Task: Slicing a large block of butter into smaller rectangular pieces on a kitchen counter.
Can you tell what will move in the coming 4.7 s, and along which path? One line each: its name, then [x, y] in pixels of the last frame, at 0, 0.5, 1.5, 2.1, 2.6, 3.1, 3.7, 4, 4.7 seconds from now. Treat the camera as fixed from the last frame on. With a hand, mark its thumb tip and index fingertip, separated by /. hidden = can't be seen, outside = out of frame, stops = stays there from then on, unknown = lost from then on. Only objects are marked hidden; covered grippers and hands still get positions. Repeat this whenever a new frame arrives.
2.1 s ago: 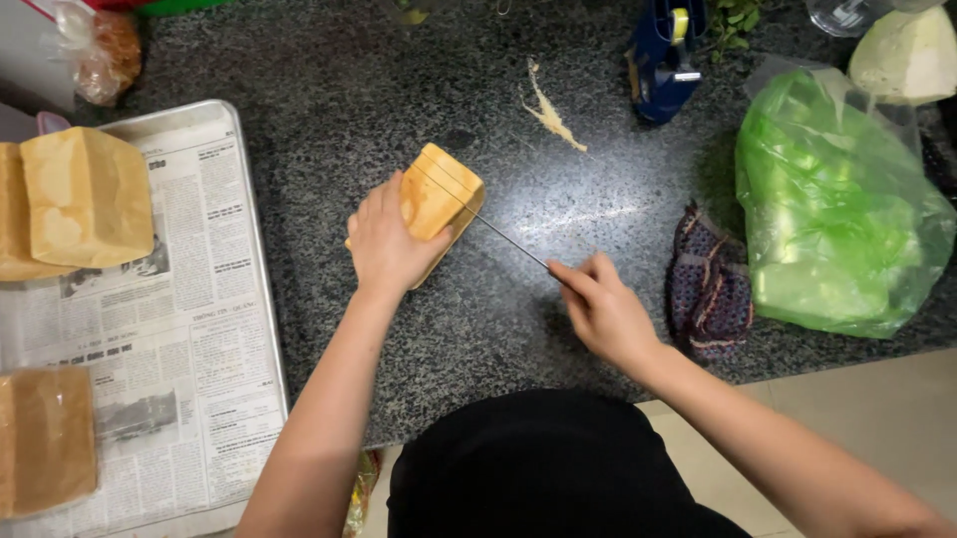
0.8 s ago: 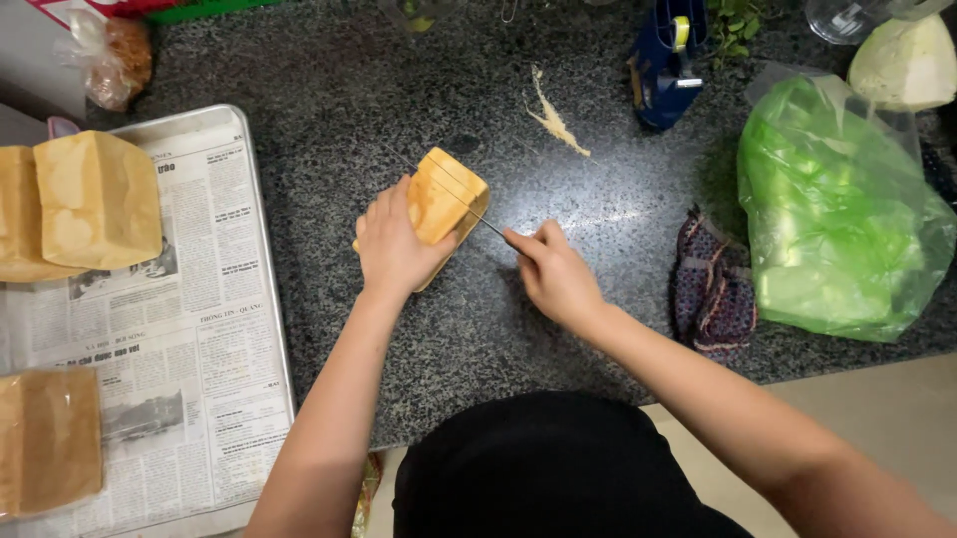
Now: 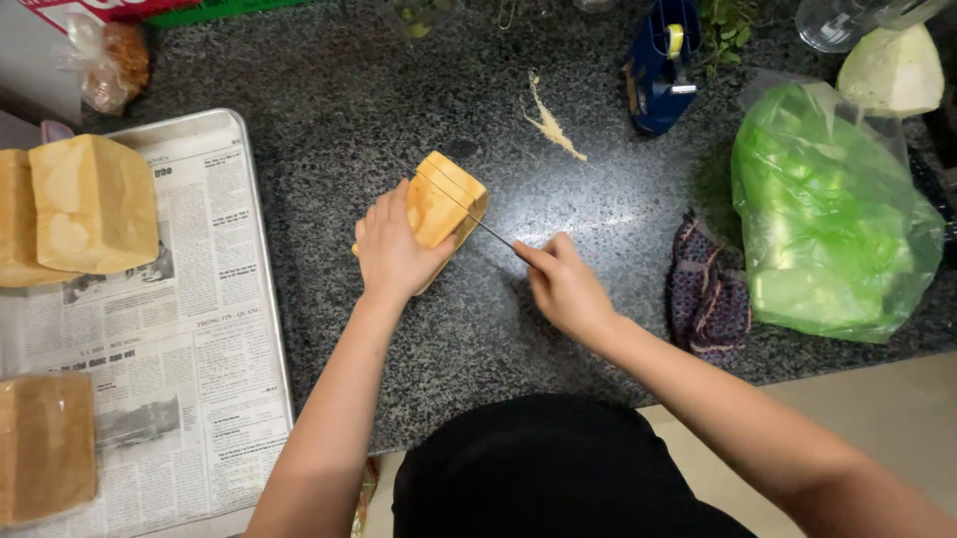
long serrated knife with dark handle: [480, 223] [504, 242] [523, 256] [480, 225] [502, 241] [489, 234] [474, 224] [490, 236] [460, 210]
right hand: [530, 274]/[514, 247] [559, 295]/[545, 269] [581, 314]/[567, 285] [513, 262]/[499, 235] [553, 293]/[540, 266] [535, 281]/[522, 256] [504, 253]/[489, 231] [538, 282]/[520, 259] [497, 247]/[479, 226]

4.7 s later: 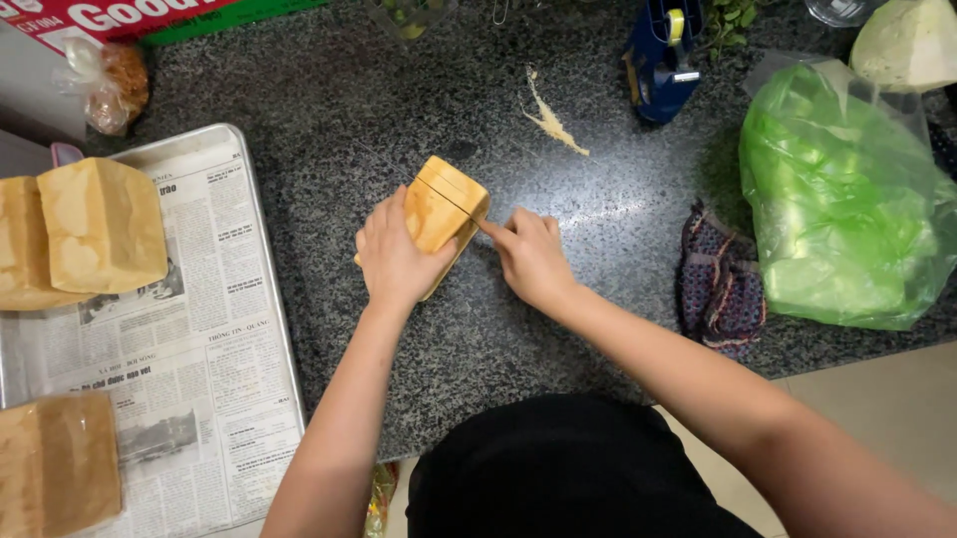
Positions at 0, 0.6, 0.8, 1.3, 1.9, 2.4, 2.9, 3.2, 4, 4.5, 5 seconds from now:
long serrated knife with dark handle: [461, 209] [489, 230] [460, 209] [511, 249] [477, 223] [484, 231] [505, 245] [503, 244] [510, 252] [471, 224] [491, 239]
right hand: [500, 245]/[481, 225] [539, 270]/[519, 250] [501, 245]/[479, 222] [574, 301]/[556, 279] [518, 260]/[499, 240] [532, 269]/[511, 248] [562, 291]/[542, 269] [559, 287]/[537, 265] [569, 297]/[550, 275] [509, 258]/[490, 239] [538, 277]/[518, 258]

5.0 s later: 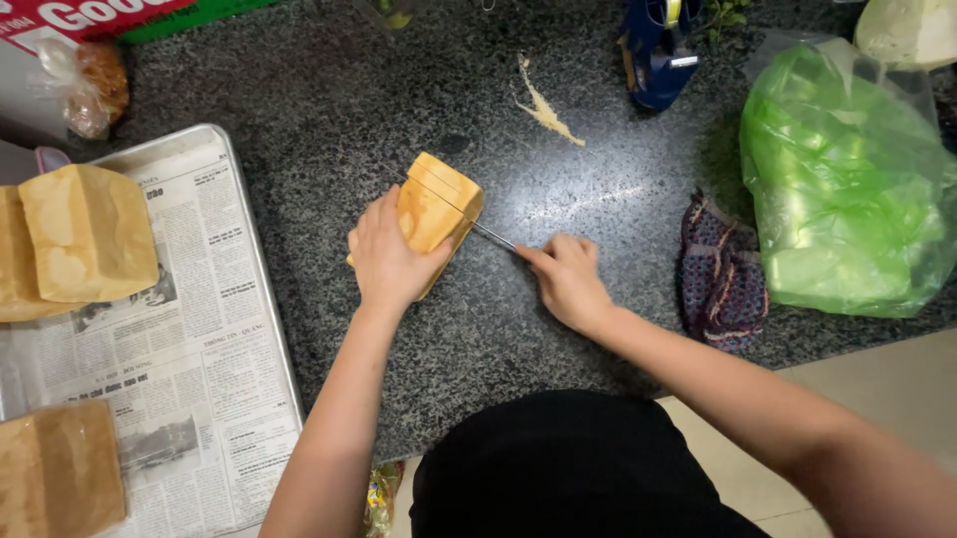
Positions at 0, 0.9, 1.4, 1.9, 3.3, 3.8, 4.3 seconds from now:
long serrated knife with dark handle: [487, 233] [487, 198] [524, 205] [474, 217] [445, 208] [499, 241] [450, 212]
left hand: [447, 244]/[393, 186] [449, 243]/[388, 184] [465, 225]/[400, 168] [454, 229]/[395, 174] stops
right hand: [537, 270]/[516, 252] [549, 261]/[532, 235] [573, 262]/[560, 236] [533, 274]/[515, 245] [502, 257]/[479, 225] [570, 302]/[549, 271] [499, 255]/[479, 227]

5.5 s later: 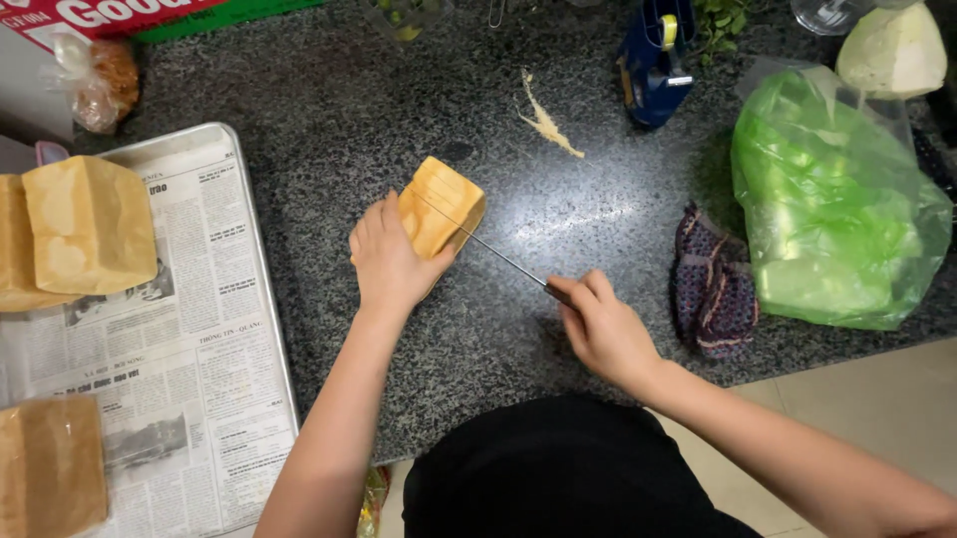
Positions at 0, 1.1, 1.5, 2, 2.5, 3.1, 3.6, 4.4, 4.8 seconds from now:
long serrated knife with dark handle: [507, 260] [492, 247] [465, 229] [495, 249] [482, 242] [466, 229] [517, 266] [503, 258] [478, 243]
right hand: [563, 311]/[554, 283] [534, 287]/[524, 263] [500, 264]/[489, 241] [541, 292]/[529, 267] [527, 284]/[516, 262] [496, 262]/[484, 239] [572, 318]/[560, 292] [550, 304]/[539, 280] [512, 275]/[501, 255]

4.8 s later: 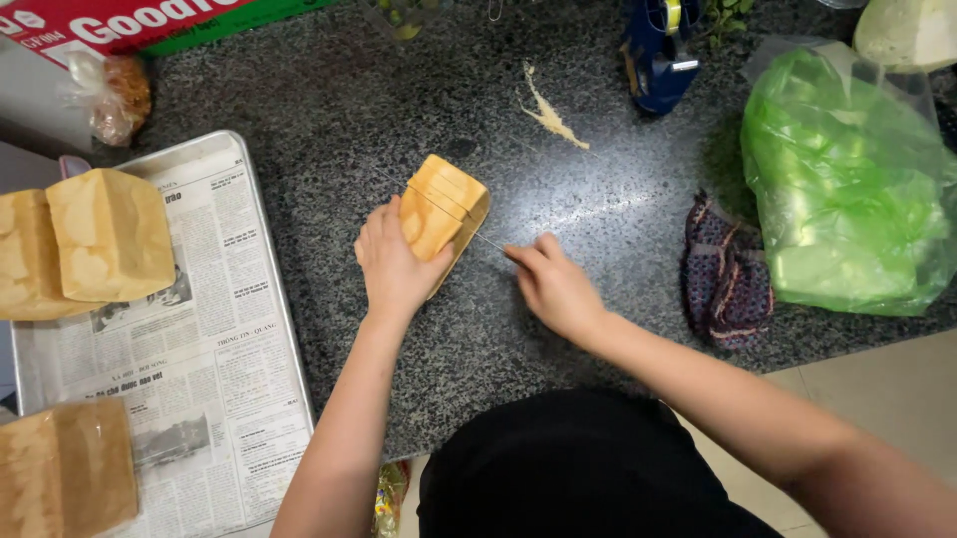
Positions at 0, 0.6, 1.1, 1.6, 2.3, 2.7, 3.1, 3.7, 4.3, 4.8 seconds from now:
long serrated knife with dark handle: [484, 241] [519, 265] [456, 222] [517, 262] [507, 256] [481, 240] [488, 244] [459, 224] [504, 252] [484, 242]
right hand: [519, 272]/[508, 252] [572, 314]/[561, 290] [486, 252]/[475, 230] [569, 308]/[560, 285] [553, 298]/[543, 276] [515, 271]/[505, 252] [528, 277]/[517, 256] [487, 250]/[474, 229] [554, 290]/[541, 269] [526, 274]/[512, 253]

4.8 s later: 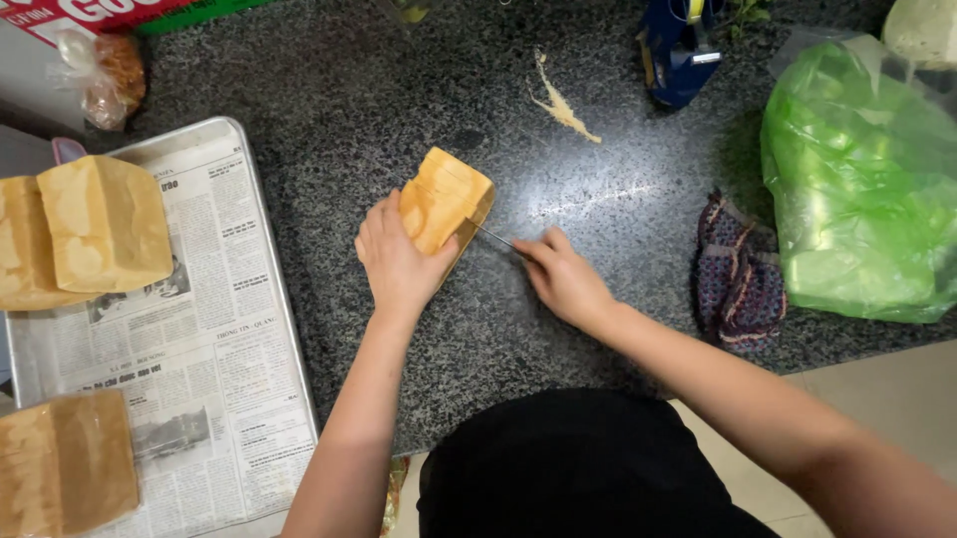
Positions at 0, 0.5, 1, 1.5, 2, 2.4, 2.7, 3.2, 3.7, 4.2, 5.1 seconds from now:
long serrated knife with dark handle: [487, 233] [491, 237] [512, 249] [487, 207] [534, 205] [485, 218] [497, 231] [479, 224] [515, 244] [477, 220] [520, 188]
right hand: [529, 267]/[516, 245] [528, 266]/[517, 247] [562, 291]/[552, 269] [540, 265]/[535, 240] [577, 257]/[577, 238] [538, 269]/[529, 243] [547, 277]/[540, 254] [508, 247]/[493, 224] [573, 292]/[554, 267] [509, 249]/[491, 230] [575, 267]/[571, 237]

